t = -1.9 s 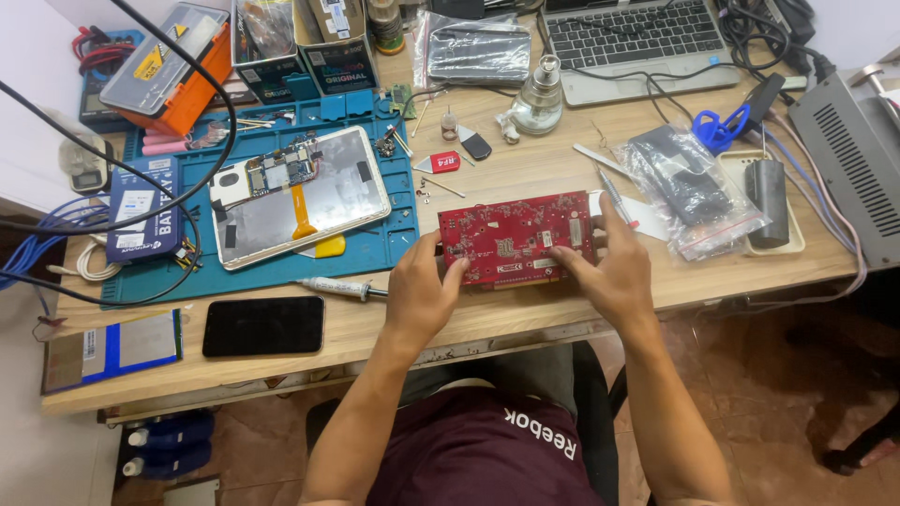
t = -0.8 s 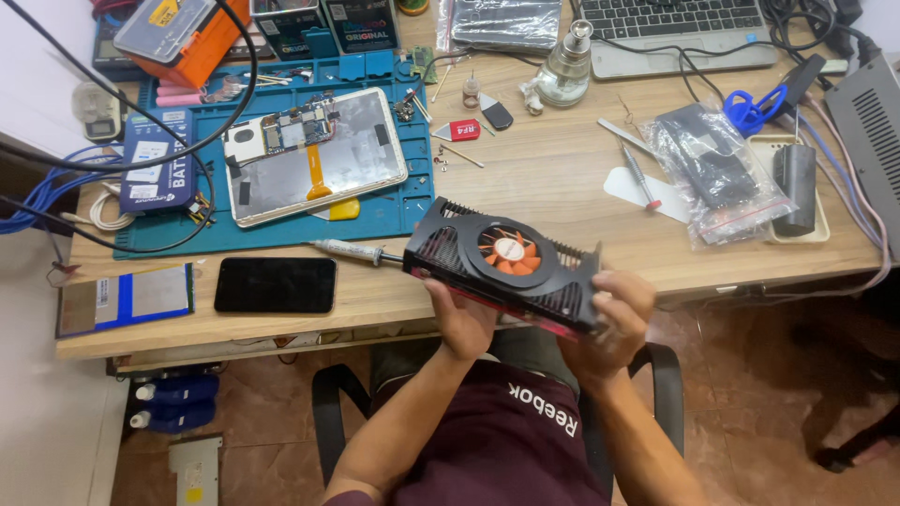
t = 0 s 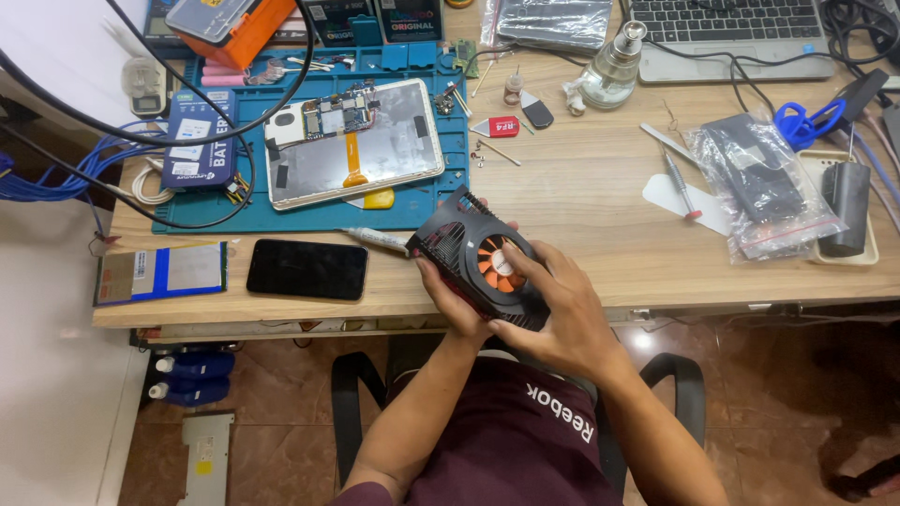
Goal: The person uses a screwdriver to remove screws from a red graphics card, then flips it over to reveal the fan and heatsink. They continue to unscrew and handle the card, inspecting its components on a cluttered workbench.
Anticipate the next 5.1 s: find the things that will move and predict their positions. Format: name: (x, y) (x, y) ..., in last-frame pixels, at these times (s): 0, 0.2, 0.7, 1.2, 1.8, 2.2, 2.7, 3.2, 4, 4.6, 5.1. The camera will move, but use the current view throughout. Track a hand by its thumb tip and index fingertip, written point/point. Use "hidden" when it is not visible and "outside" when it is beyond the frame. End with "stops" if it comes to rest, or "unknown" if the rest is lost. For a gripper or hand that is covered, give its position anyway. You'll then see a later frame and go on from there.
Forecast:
red graphics card with black cooler and orange fan: (485, 263) (482, 263) (484, 261) (484, 264) (492, 260) (496, 265) (487, 258) (484, 251) (469, 257) (463, 243) (461, 244)
silver precision screwdriver with red cap: (678, 183) (678, 183) (678, 183) (678, 183) (678, 183) (678, 183) (675, 175) (643, 308) (631, 314) (590, 286) (591, 286)
left hand: (413, 261)/(457, 211) (418, 262)/(458, 213) (427, 254)/(457, 206) (419, 254)/(458, 212) (425, 234)/(489, 209) (426, 235)/(508, 215) (417, 239)/(481, 205) (410, 234)/(482, 194) (393, 245)/(457, 201) (395, 236)/(450, 183) (395, 243)/(444, 192)
right hand: (489, 332)/(503, 250) (486, 336)/(497, 251) (494, 337)/(511, 244) (569, 278)/(554, 241) (582, 303)/(578, 248) (681, 241)/(672, 237) (673, 196)/(685, 196) (644, 339)/(662, 329) (621, 325)/(631, 312) (600, 291)/(573, 288) (585, 300)/(577, 286)

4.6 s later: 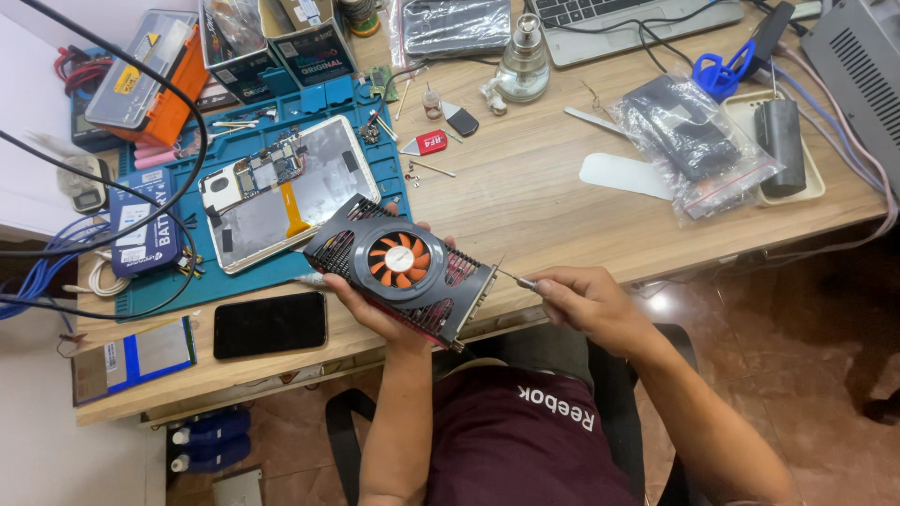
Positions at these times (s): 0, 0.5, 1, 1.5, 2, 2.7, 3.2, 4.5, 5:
red graphics card with black cooler and orange fan: (401, 271) (399, 272) (394, 271) (388, 273) (387, 276) (389, 281) (385, 282) (384, 280) (367, 225)
silver precision screwdriver with red cap: (534, 287) (534, 287) (528, 278) (527, 272) (527, 274) (524, 275) (526, 273) (525, 270) (493, 199)
left hand: (328, 281)/(376, 215) (329, 288)/(374, 224) (325, 302)/(347, 233) (319, 285)/(347, 228) (314, 306)/(336, 238) (314, 316)/(340, 244) (315, 314)/(336, 246) (312, 310)/(340, 242) (291, 224)/(293, 201)
right hand: (546, 288)/(521, 290) (532, 301)/(522, 289) (528, 289)/(529, 280) (520, 282)/(524, 273) (518, 284)/(522, 275) (524, 278)/(528, 281) (516, 286)/(516, 271) (512, 281)/(510, 268) (499, 207)/(488, 204)

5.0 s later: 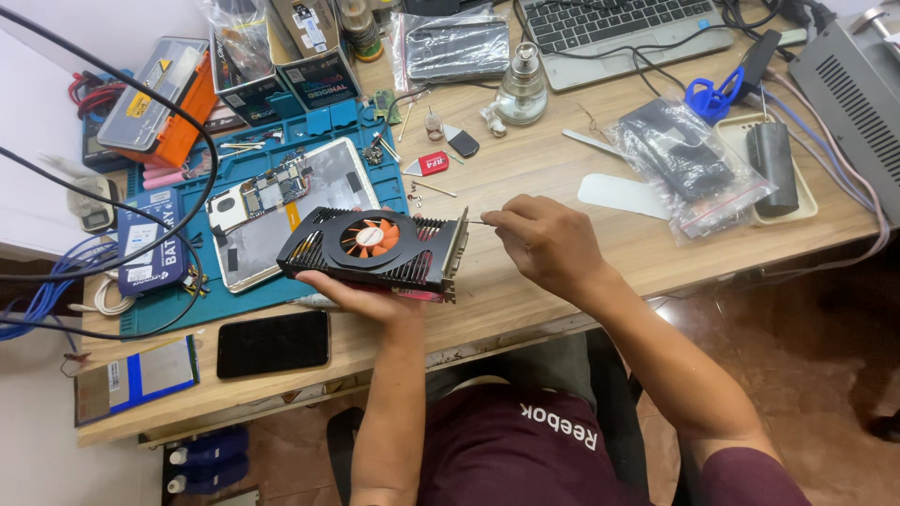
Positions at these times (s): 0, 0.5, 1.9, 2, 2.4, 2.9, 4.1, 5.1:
red graphics card with black cooler and orange fan: (373, 250) (363, 245) (335, 259) (332, 259) (347, 256) (354, 258) (353, 260) (346, 258)
silver precision screwdriver with red cap: (495, 224) hidden (518, 200) (507, 219) (471, 272) (444, 315) (464, 308) (460, 306)
left hand: (301, 251)/(301, 227) (283, 246)/(290, 229) (265, 299)/(279, 245) (270, 298)/(285, 246) (277, 293)/(302, 236) (280, 292)/(322, 214) (279, 302)/(304, 225) (272, 277)/(284, 227)
right hand: (501, 231)/(490, 228) (468, 227)/(473, 231) (500, 208)/(516, 190) (497, 233)/(509, 213) (473, 291)/(469, 248) (462, 335)/(461, 324) (470, 314)/(447, 311) (467, 317)/(471, 313)

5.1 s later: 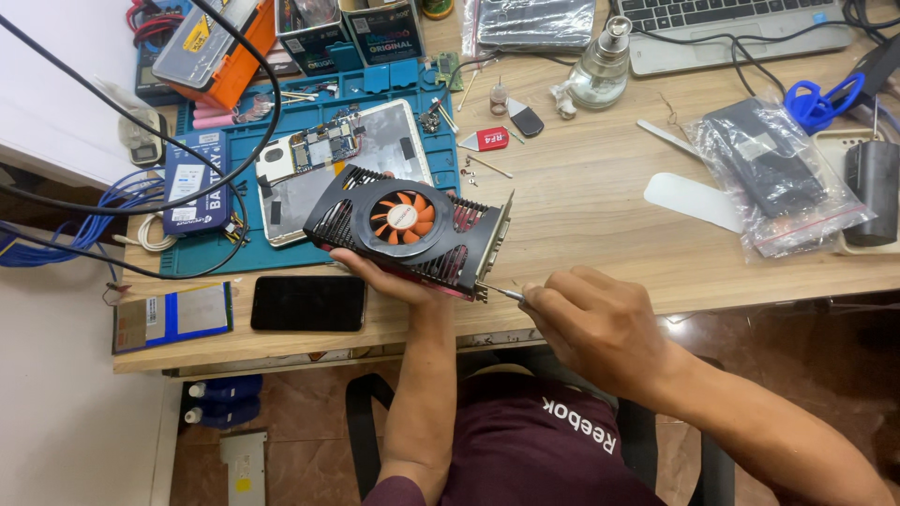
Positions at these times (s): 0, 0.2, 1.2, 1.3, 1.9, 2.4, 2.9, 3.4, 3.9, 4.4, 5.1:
red graphics card with black cooler and orange fan: (406, 231) (404, 231) (402, 234) (404, 233) (400, 234) (400, 235) (397, 237) (396, 237) (382, 238) (377, 241) (405, 244)
silver precision screwdriver with red cap: (520, 298) (520, 296) (519, 300) (518, 299) (520, 301) (530, 306) (512, 305) (514, 301) (544, 244) (490, 189) (654, 177)
left hand: (333, 241)/(345, 188) (334, 244)/(344, 193) (329, 267)/(369, 191) (331, 266)/(373, 190) (330, 270)/(365, 192) (329, 273)/(371, 188) (328, 274)/(365, 191) (325, 274)/(356, 193) (318, 280)/(349, 200) (311, 286)/(341, 204) (335, 276)/(375, 196)
right hand: (527, 312)/(531, 308) (526, 311)/(529, 306) (524, 309)/(528, 308) (525, 305)/(522, 305) (522, 314)/(524, 307) (518, 321)/(517, 291) (520, 316)/(513, 309) (522, 313)/(520, 313) (543, 257)/(543, 248) (512, 210)/(495, 200) (664, 203)/(659, 185)

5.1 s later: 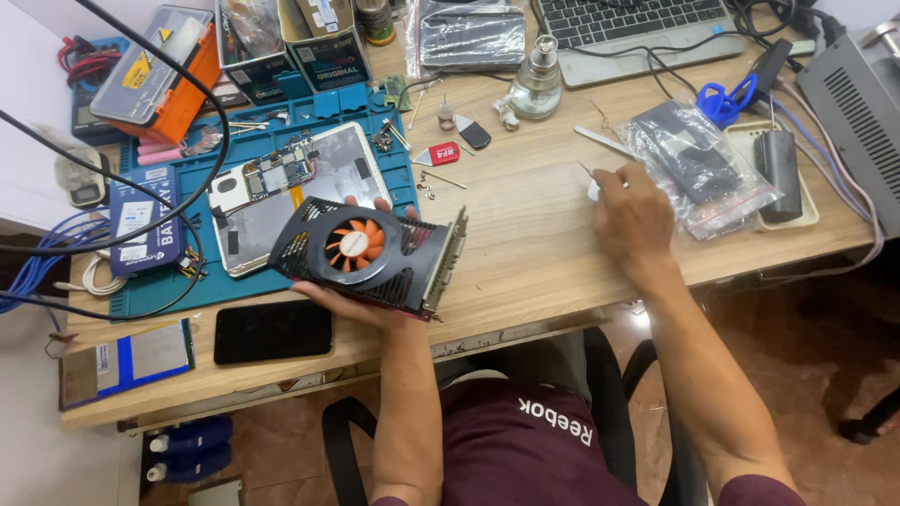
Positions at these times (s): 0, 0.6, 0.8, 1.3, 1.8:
red graphics card with black cooler and orange fan: (366, 257) (451, 258) (457, 259) (484, 261) (495, 256)
silver precision screwdriver with red cap: (592, 176) (617, 200) stops
left hand: (296, 295)/(332, 214) (394, 282)/(402, 228) (393, 268)/(431, 217) (422, 274)/(443, 229) (433, 260)/(445, 236)
right hand: (605, 199)/(599, 183) (482, 342)/(476, 219) (484, 331)/(478, 216) (525, 311)/(518, 217) (551, 297)/(536, 211)

